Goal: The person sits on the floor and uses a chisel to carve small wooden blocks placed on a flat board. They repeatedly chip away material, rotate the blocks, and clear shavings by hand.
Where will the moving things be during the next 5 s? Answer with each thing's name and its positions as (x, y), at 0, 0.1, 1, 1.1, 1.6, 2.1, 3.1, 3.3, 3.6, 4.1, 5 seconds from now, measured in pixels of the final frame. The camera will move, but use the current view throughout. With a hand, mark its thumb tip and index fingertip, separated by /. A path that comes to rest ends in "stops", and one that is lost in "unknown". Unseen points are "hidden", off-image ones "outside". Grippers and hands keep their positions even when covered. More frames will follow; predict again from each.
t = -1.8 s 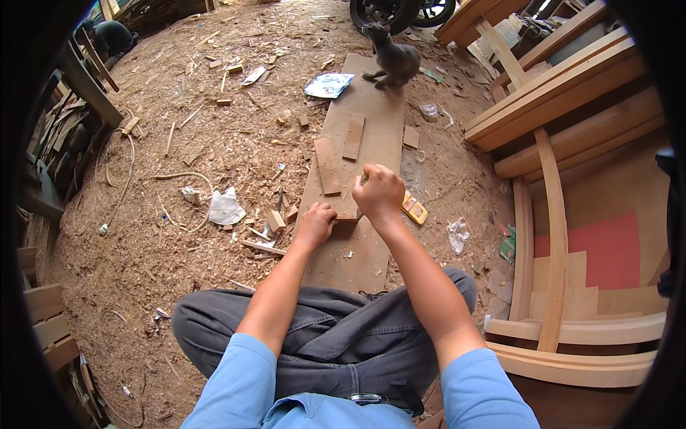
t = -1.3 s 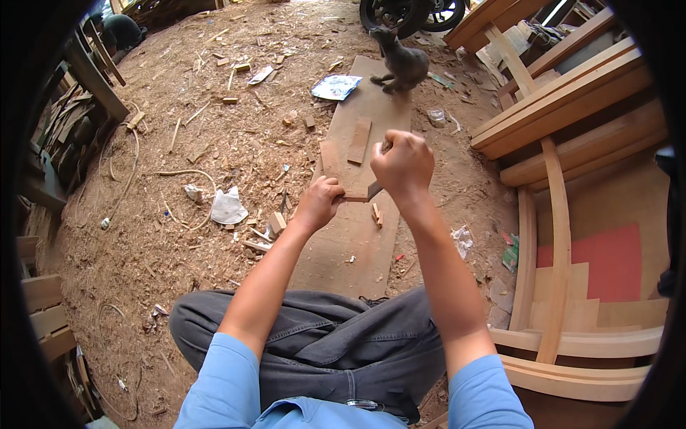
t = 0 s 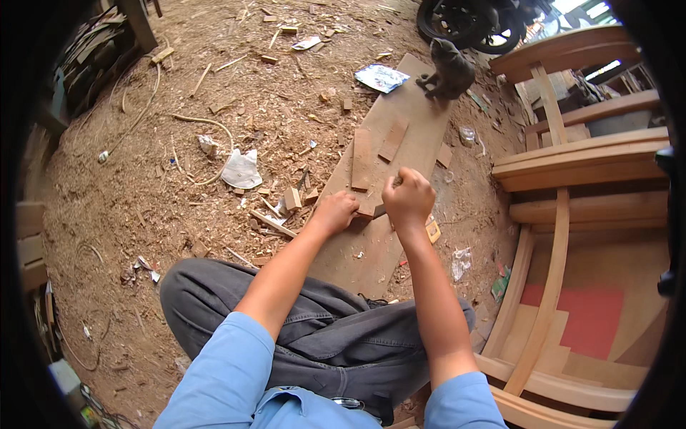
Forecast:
small reddish-brown wooden block: (364, 211) (364, 211) (370, 204) (380, 195) (366, 216) (361, 212) (372, 221) (378, 217) hidden hidden (386, 212)
chisel with worn wooden handle: (390, 198) (391, 199) (403, 191) (417, 183) (391, 207) (394, 210) (382, 188) (384, 200) (387, 203) (389, 201) (395, 199)
left hand: (355, 214)/(353, 210) (355, 214)/(353, 210) (363, 203)/(359, 201) (372, 195)/(367, 194) (358, 215)/(356, 212) (355, 211)/(351, 206) (376, 220)/(375, 194) (383, 216)/(383, 203) stops
right hand: (393, 172)/(400, 178) (395, 175)/(403, 182) (408, 168)/(415, 175) (424, 158)/(431, 167) (392, 187)/(399, 191) (400, 186)/(406, 186) (375, 187)/(395, 177) (412, 178)/(418, 182) (445, 245)/(448, 243) (431, 267)/(433, 261) (414, 202)/(423, 197)

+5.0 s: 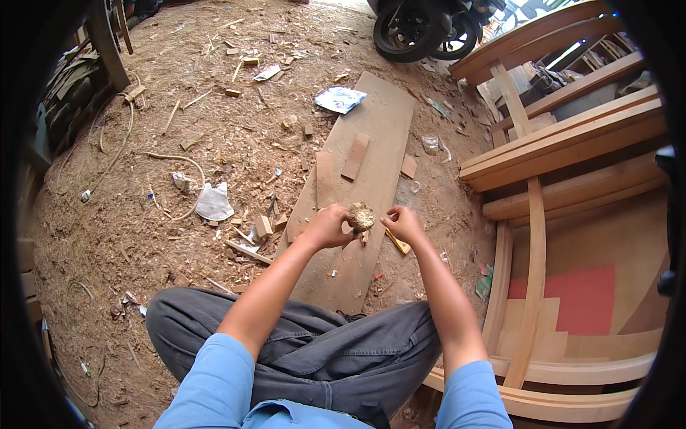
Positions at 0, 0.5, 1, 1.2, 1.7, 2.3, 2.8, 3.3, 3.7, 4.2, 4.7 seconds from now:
small reddish-brown wooden block: (355, 233) (340, 232) (327, 231) (329, 233) (338, 238) stops
left hand: (356, 236)/(355, 223) (354, 237)/(353, 220) (319, 240)/(316, 222) (321, 237)/(319, 224) (330, 241)/(335, 233) (329, 242)/(331, 236) stops
right hand: (382, 219)/(391, 214) (349, 223)/(361, 206) (364, 201)/(362, 207) (372, 198)/(367, 208) (379, 190)/(376, 204) (346, 201)/(348, 210) (354, 214)/(357, 214) (359, 204)/(362, 204) (369, 205)/(376, 213) (357, 200)/(364, 193) (356, 202)/(364, 193)

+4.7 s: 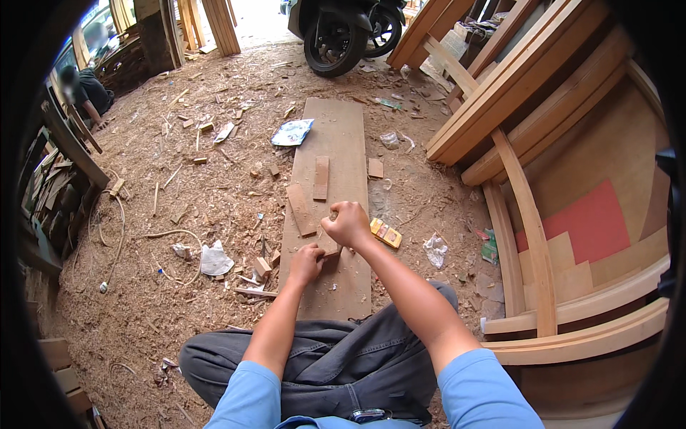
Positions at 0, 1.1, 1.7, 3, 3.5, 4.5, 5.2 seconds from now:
small reddish-brown wooden block: (330, 257) (333, 256) (334, 256) (331, 255) (330, 254) (324, 244) (320, 261)
chisel with worn wooden handle: (339, 232) (355, 233) (353, 234) (337, 231) (337, 227) (335, 220) (317, 233)
right hand: (326, 219)/(332, 208) (352, 216)/(360, 221) (351, 217)/(358, 224) (322, 217)/(329, 206) (323, 216)/(329, 206) (327, 199)/(333, 203) (303, 223)/(308, 214)

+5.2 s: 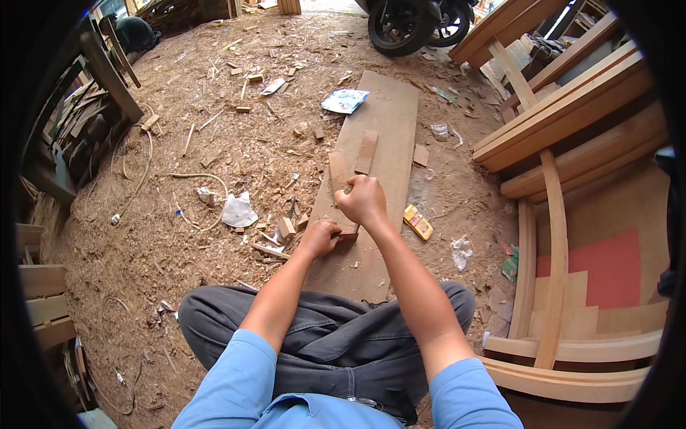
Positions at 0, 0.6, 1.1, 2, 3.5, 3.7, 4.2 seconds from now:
small reddish-brown wooden block: (346, 235) (348, 235) (351, 233) (351, 234) (346, 237) (354, 219) (344, 234)
chisel with worn wooden handle: (354, 206) (356, 206) (354, 209) (364, 212) (357, 213) (371, 196) (353, 214)
left hand: (339, 238)/(340, 233) (340, 240)/(341, 236) (341, 240)/(344, 235) (342, 239)/(344, 236) (338, 240)/(339, 237) (344, 222)/(345, 219) (335, 237)/(339, 232)
right hand: (342, 192)/(348, 184) (343, 193)/(350, 184) (343, 196)/(351, 198) (354, 195)/(363, 198) (344, 196)/(352, 186) (362, 170)/(367, 167) (344, 208)/(350, 200)

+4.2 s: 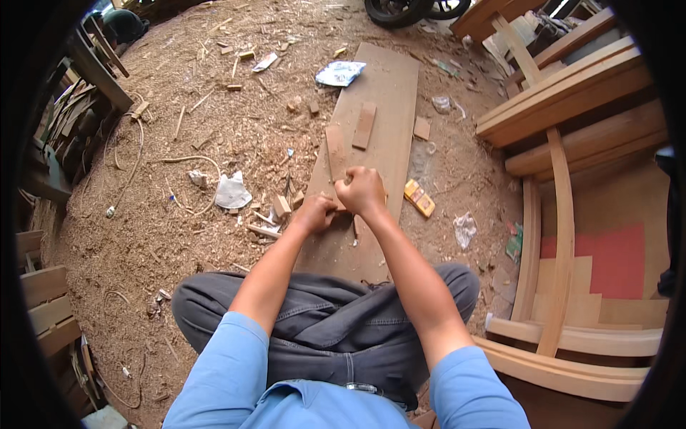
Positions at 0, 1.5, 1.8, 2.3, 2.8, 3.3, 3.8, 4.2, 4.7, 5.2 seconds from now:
chisel with worn wooden handle: (350, 191) (397, 179) (391, 179) (365, 189) (360, 186) (348, 182) stops
left hand: (333, 214)/(337, 210) (334, 208)/(333, 200) (343, 213)/(344, 205) (345, 216)/(345, 211) (345, 216)/(346, 210) (342, 216)/(347, 210) (344, 214)/(348, 208) stops
right hand: (341, 184)/(347, 176) (403, 152)/(402, 159) (395, 152)/(399, 165) (357, 171)/(364, 161) (351, 172)/(358, 164) (339, 174)/(346, 167) stops

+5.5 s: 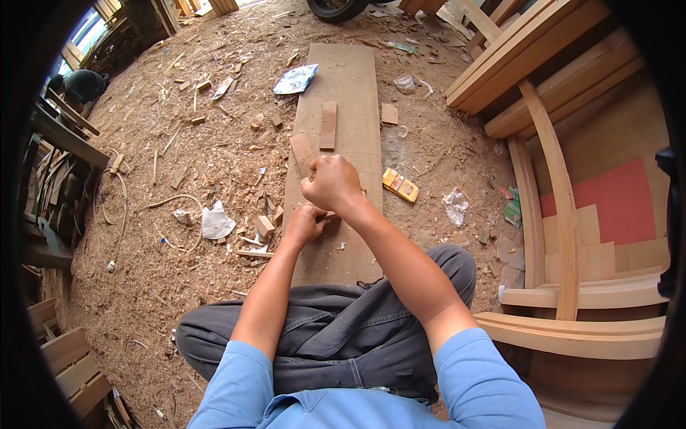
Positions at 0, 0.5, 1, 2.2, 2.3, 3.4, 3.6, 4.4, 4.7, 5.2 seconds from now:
chisel with worn wooden handle: (319, 187) (322, 187) (329, 190) (337, 196) (337, 193) (341, 191) (342, 190) (336, 187) (334, 187) (340, 188)
right hand: (310, 182)/(315, 169) (311, 181)/(316, 171) (316, 182)/(322, 170) (330, 189)/(337, 189) (328, 189)/(335, 187) (330, 172)/(334, 161) (331, 179)/(336, 167) (321, 175)/(325, 164) (318, 175)/(323, 162) (325, 174)/(332, 164)

